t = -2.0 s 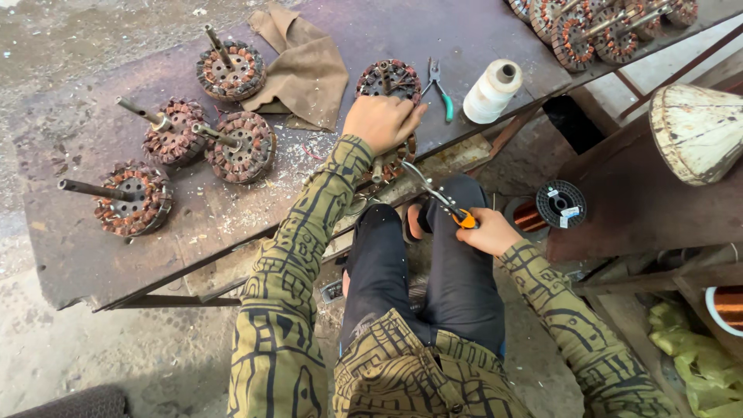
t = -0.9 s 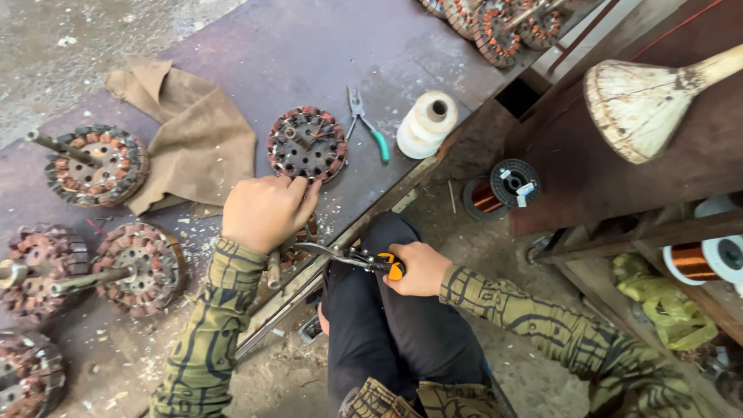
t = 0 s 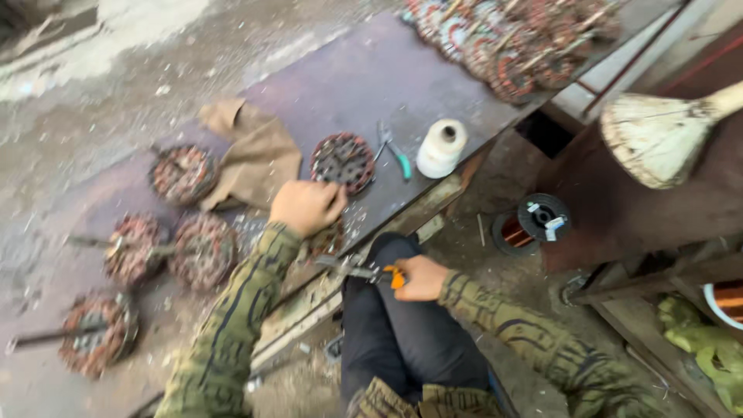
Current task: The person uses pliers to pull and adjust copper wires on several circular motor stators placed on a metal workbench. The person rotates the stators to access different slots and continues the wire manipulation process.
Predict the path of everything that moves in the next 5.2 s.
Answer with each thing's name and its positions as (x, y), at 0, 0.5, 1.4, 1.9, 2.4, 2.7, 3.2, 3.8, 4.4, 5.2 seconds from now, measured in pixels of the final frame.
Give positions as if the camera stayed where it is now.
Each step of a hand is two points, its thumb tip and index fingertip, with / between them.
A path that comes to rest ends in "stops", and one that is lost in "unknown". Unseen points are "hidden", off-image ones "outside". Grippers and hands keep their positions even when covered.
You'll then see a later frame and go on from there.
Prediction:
orange and black handled snips: (369, 273) (386, 263) (387, 248) (382, 251) (382, 250) (384, 247) (383, 256) (375, 253) stops
copper-wound stator with white slot insulation: (316, 232) (317, 232) (311, 227) (311, 227) (310, 227) (313, 225) (314, 218) (299, 221) (308, 220) (304, 227)
left hand: (344, 188)/(326, 198) (341, 189)/(326, 202) (335, 185)/(320, 197) (336, 186)/(321, 198) (346, 190)/(330, 196) (345, 190)/(330, 196) (333, 178)/(318, 189) (297, 174)/(287, 183) (318, 177)/(305, 186) (309, 176)/(299, 189)
right hand: (398, 292)/(397, 274) (401, 290)/(408, 277) (405, 272)/(409, 262) (400, 277)/(404, 258) (397, 274)/(407, 258) (400, 277)/(399, 265) (395, 287)/(397, 259) (394, 283)/(399, 263) (389, 280)/(388, 262) (388, 279)/(388, 272)

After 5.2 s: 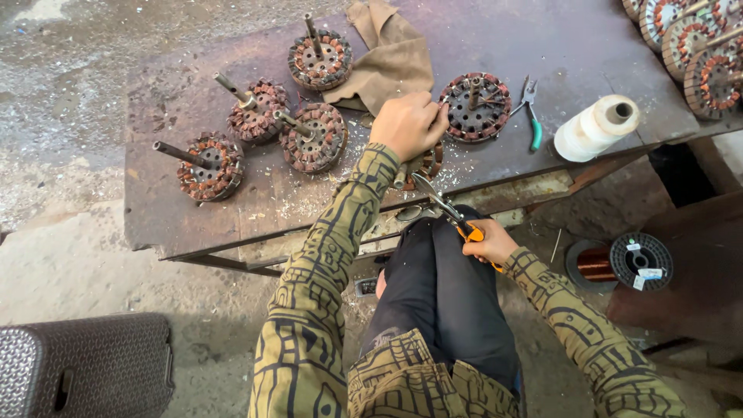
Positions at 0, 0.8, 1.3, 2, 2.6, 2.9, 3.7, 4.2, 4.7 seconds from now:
orange and black handled snips: (455, 216) (473, 228) (452, 239) (505, 217) (633, 126) (610, 132) (554, 174) (499, 183) (555, 199)
copper-wound stator with white slot insulation: (418, 160) (407, 143) (404, 153) (401, 122) (409, 139) (409, 137) (405, 130) (401, 123) (405, 129)
left hand: (446, 111)/(429, 121) (420, 82)/(411, 98) (420, 125)/(401, 121) (401, 141)/(398, 110) (396, 95)/(403, 75) (420, 89)/(425, 92) (408, 95)/(417, 86) (407, 91)/(412, 82) (409, 91)/(410, 80)
right hand: (463, 250)/(465, 243) (477, 263)/(475, 239) (470, 268)/(480, 244) (499, 251)/(489, 220) (574, 142)/(586, 120) (578, 147)/(571, 145) (533, 176)/(513, 196) (507, 189)/(488, 211) (542, 208)/(515, 226)

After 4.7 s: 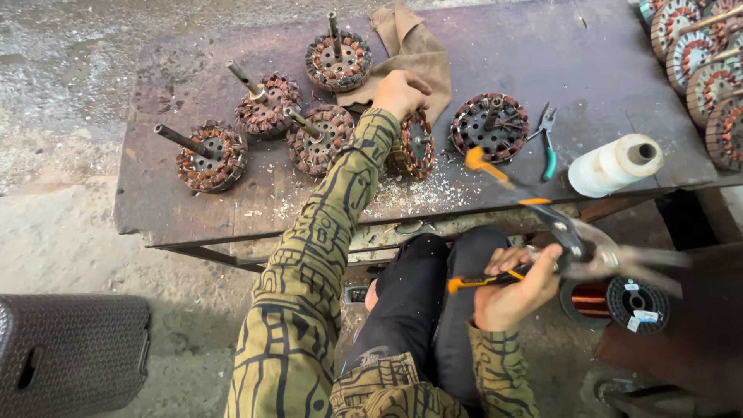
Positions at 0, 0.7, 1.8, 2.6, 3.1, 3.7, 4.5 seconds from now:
orange and black handled snips: (563, 242) (549, 235) (478, 224) (480, 205) (491, 208) (471, 187) (492, 199)
copper-wound stator with white slot insulation: (414, 144) (412, 144) (407, 148) (408, 154) (400, 153) stops
left hand: (424, 106)/(427, 95) (419, 103)/(428, 95) (424, 107)/(430, 100) (425, 93)/(422, 111) (401, 91)/(405, 107) (394, 101)/(404, 114) (395, 108)/(397, 105)
right hand: (548, 248)/(517, 262) (534, 245)/(514, 262) (455, 227)/(458, 230) (474, 200)/(471, 209) (471, 205)/(468, 209) (455, 195)/(455, 195) (461, 187)/(461, 192)

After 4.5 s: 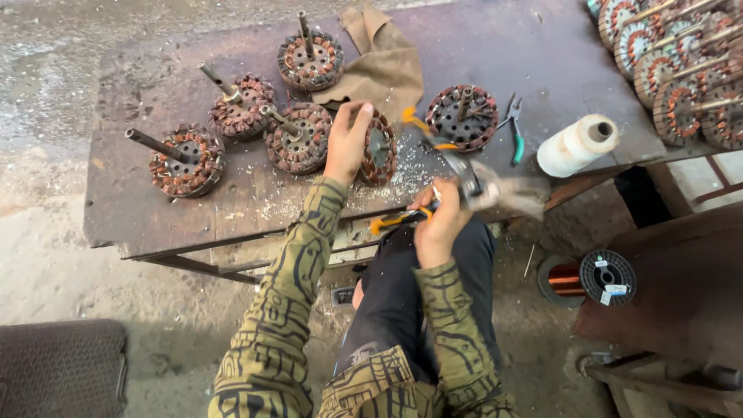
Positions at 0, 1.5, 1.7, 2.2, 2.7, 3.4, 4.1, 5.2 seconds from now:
orange and black handled snips: (467, 186) (464, 193) (440, 197) (476, 202) (448, 198) (451, 245) (423, 259) (573, 361)
left hand: (366, 104)/(367, 101) (343, 102)/(365, 100) (343, 105)/(367, 102) (342, 103)/(364, 100) (343, 104)/(362, 98) (345, 105)/(358, 99) (349, 110)/(363, 106) (362, 117)/(349, 116)
right hand: (436, 177)/(437, 182) (430, 191)/(430, 195) (419, 206)/(418, 211) (449, 192)/(445, 199) (424, 212)/(425, 213) (421, 245)/(423, 252) (405, 263)/(401, 270) (543, 357)/(550, 366)

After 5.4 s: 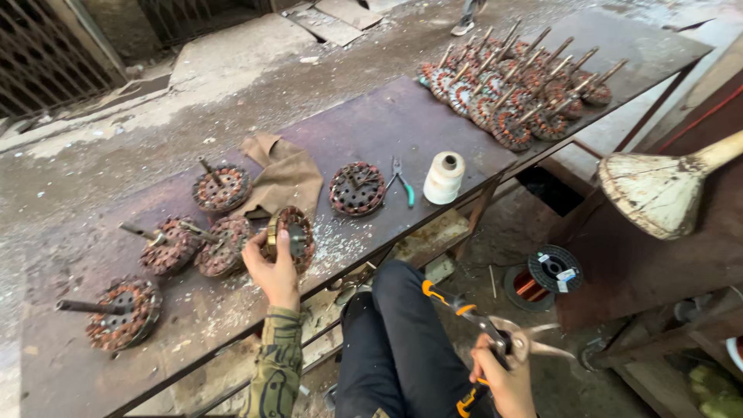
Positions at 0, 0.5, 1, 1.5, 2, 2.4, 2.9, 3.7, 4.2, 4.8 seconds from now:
orange and black handled snips: (496, 340) (431, 365) (438, 367) (442, 365) (388, 350) (351, 344) (369, 337) (406, 311) (399, 314) (395, 315)
copper-wound stator with white slot insulation: (290, 239) (295, 241) (341, 252) (322, 237) (323, 242) stops
left hand: (282, 236)/(268, 237) (297, 229)/(285, 228) (352, 263)/(350, 244) (336, 261)/(332, 243) (406, 384)/(381, 311) (364, 358)/(329, 329) (360, 370)/(364, 341) (326, 227)/(319, 225) (324, 234)/(319, 228) (327, 236)/(319, 227)
right hand: (477, 352)/(484, 354) (409, 356)/(416, 352) (422, 386)/(431, 373) (428, 385)/(437, 382) (397, 372)/(394, 357) (377, 363)/(374, 329) (389, 328)/(371, 307) (423, 345)/(430, 356) (415, 345)/(424, 360) (410, 345)/(416, 360)

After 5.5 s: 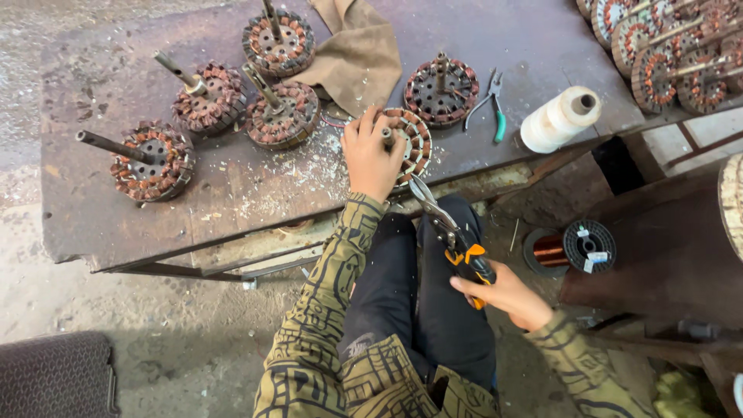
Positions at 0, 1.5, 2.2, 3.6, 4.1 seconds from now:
orange and black handled snips: (454, 238) (444, 251) (433, 253) (443, 244) (450, 241)
left hand: (399, 136)/(395, 124) (399, 145)/(402, 122) (396, 146)/(404, 116) (405, 136)/(409, 114) (405, 138)/(420, 119)
right hand: (456, 280)/(462, 278) (447, 293)/(451, 290) (439, 280)/(446, 270) (448, 284)/(444, 273) (453, 277)/(450, 269)

